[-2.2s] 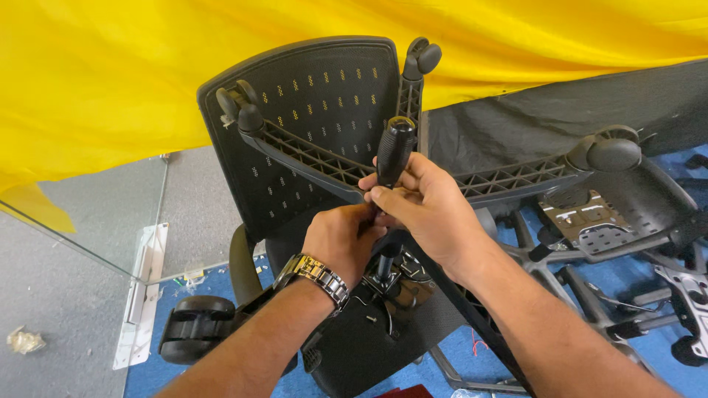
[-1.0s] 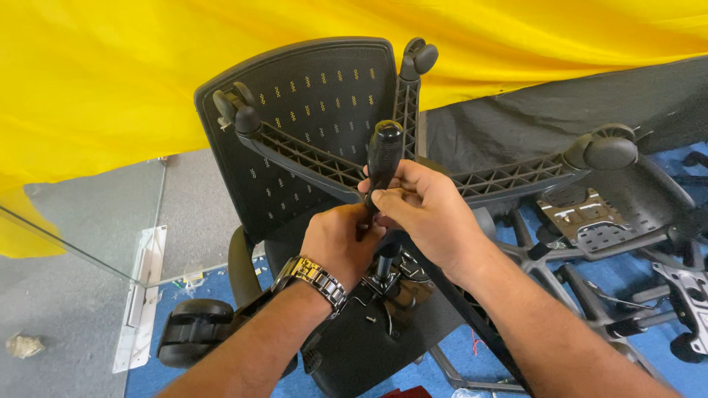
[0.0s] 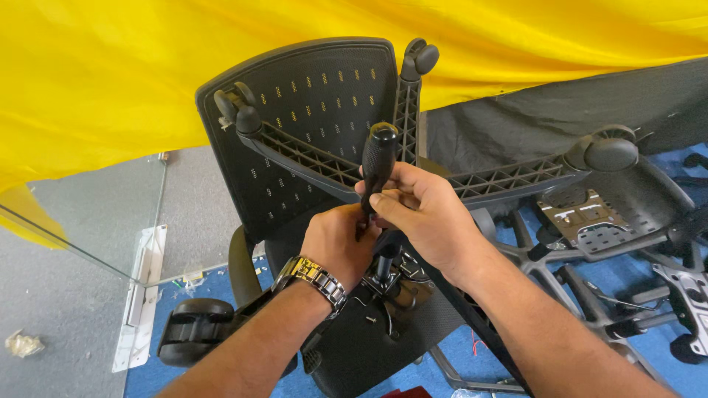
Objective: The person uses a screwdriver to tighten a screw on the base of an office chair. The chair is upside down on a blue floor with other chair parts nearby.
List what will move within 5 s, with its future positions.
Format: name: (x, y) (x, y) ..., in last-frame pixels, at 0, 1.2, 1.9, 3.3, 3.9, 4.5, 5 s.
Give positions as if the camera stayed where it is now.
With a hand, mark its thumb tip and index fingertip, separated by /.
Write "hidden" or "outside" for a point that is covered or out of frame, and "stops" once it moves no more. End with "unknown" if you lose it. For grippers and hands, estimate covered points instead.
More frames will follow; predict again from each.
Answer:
black-handled screwdriver: (376, 170) (389, 167) (391, 170) (393, 166) (385, 163) stops
right hand: (372, 200)/(360, 186) (371, 194)/(369, 181) (369, 196)/(376, 180) (377, 195)/(371, 162) (370, 196)/(363, 173) (363, 193)/(367, 166) (358, 192)/(364, 165)

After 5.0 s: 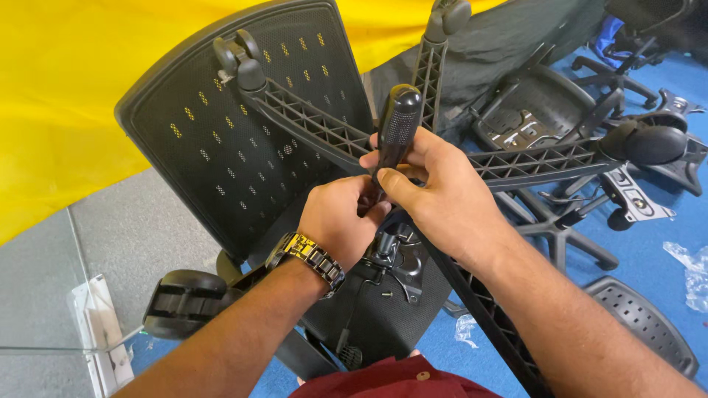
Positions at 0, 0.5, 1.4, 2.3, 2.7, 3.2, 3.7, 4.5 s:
black-handled screwdriver: (393, 139) (394, 138) (393, 139) (390, 144) (378, 153) (384, 150) stops
right hand: (382, 177)/(374, 147) (380, 177)/(373, 145) (377, 175)/(386, 150) (384, 183)/(376, 162) (378, 190)/(367, 169) (379, 187)/(364, 156) (381, 187)/(364, 158) (368, 187)/(380, 163)

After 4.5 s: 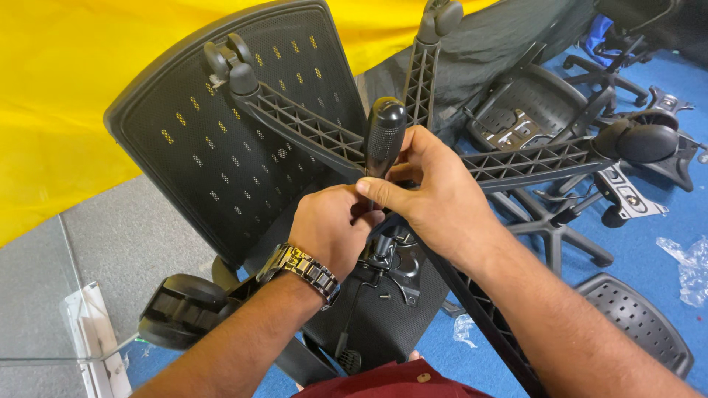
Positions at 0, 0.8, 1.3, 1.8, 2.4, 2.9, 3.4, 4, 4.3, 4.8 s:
black-handled screwdriver: (382, 149) (373, 144) (381, 141) (390, 149) (367, 154) (372, 149) (382, 147) (391, 147) (387, 153) (378, 157)
right hand: (363, 185)/(375, 161) (372, 184)/(363, 164) (376, 182)/(359, 149) (368, 189)/(364, 153) (379, 190)/(358, 176) (368, 192)/(358, 170) (367, 189)/(357, 159) (379, 188)/(366, 168) (370, 195)/(369, 177) (365, 198)/(359, 175)

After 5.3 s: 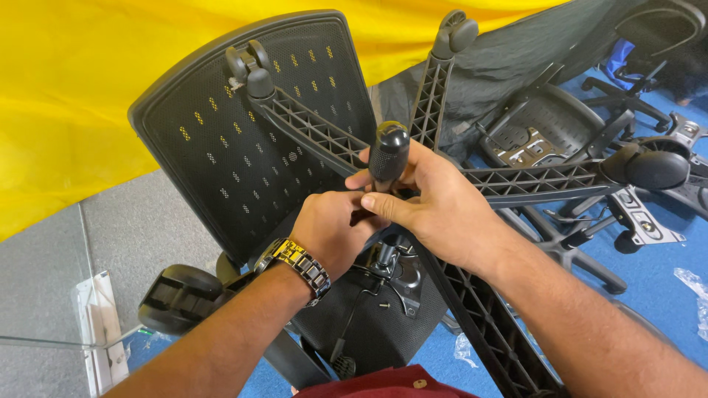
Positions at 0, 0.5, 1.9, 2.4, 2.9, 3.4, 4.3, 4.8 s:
right hand: (369, 200)/(362, 162) (373, 193)/(376, 166) (375, 195)/(370, 176) (376, 193)/(369, 173) (376, 191)/(374, 167) (377, 193)/(378, 167) (375, 199)/(370, 178) (372, 199)/(371, 179)

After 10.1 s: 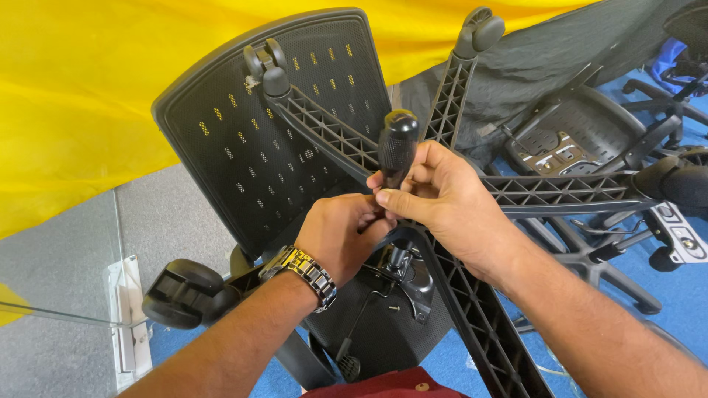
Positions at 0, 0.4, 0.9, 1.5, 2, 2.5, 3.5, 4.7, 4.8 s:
black-handled screwdriver: (395, 159) (404, 162) (408, 164) (400, 163) (402, 160) (405, 159) (389, 164) (395, 160) (397, 164)
right hand: (386, 196)/(391, 177) (386, 198)/(384, 175) (383, 196)/(380, 180) (383, 198)/(376, 180) (383, 196)/(379, 178) (383, 196)/(381, 179) (380, 202)/(375, 182) stops

